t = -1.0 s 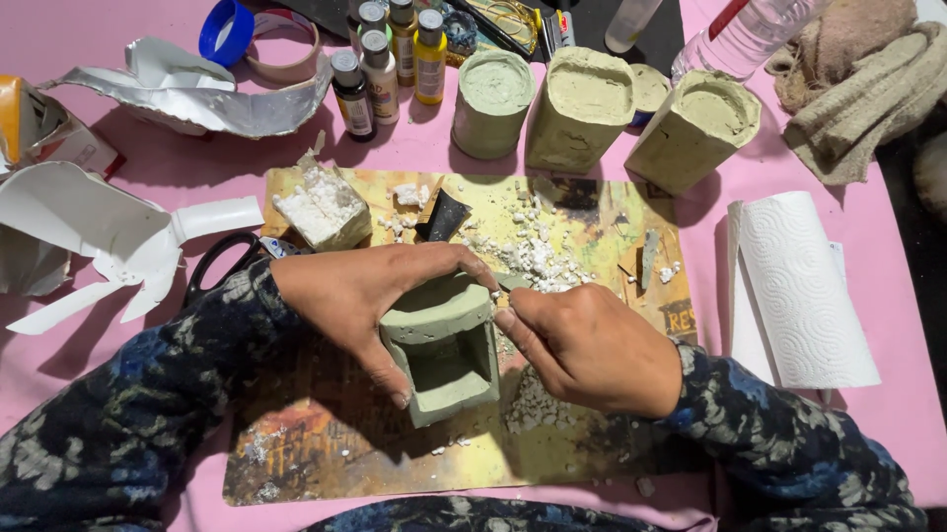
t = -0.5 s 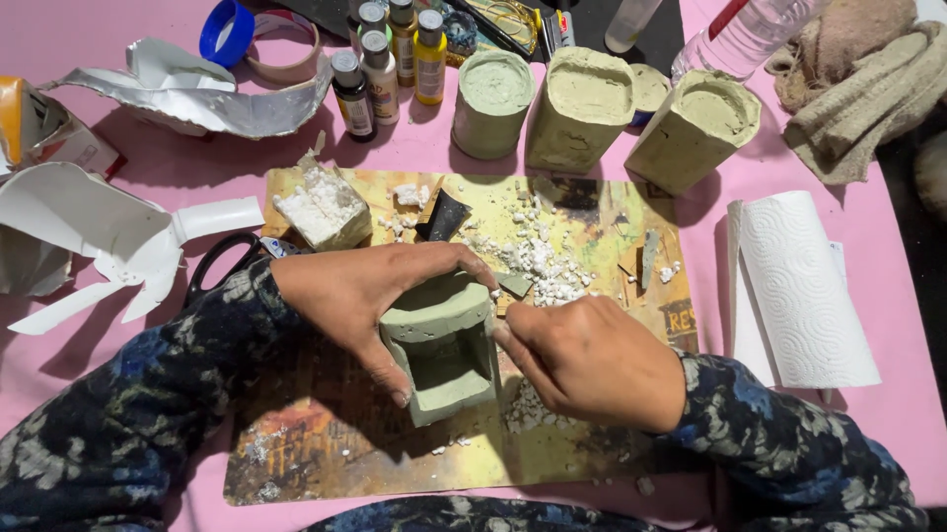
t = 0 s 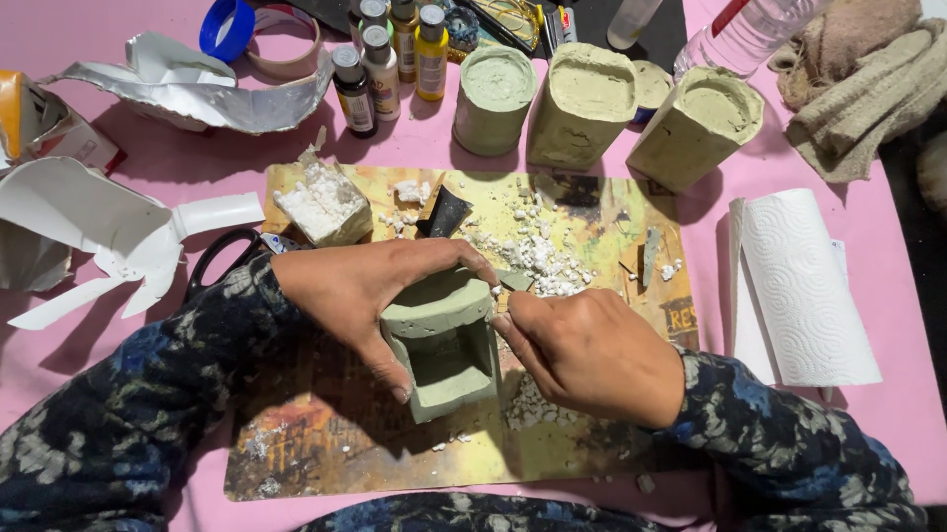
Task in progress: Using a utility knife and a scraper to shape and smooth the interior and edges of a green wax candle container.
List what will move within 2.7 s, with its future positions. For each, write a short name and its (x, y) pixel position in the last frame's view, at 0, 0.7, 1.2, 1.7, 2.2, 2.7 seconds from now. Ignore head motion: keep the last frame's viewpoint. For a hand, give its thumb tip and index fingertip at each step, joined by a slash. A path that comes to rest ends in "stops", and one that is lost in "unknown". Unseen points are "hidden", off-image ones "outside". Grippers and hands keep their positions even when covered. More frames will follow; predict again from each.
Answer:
red-handled utility knife: (494, 325) (502, 307) (494, 330) (492, 331) (499, 311) (499, 320)
right hand: (498, 329)/(525, 330) (510, 321)/(542, 328) (498, 339)/(531, 340) (496, 342)/(529, 336) (507, 321)/(547, 325) (513, 333)/(544, 330)

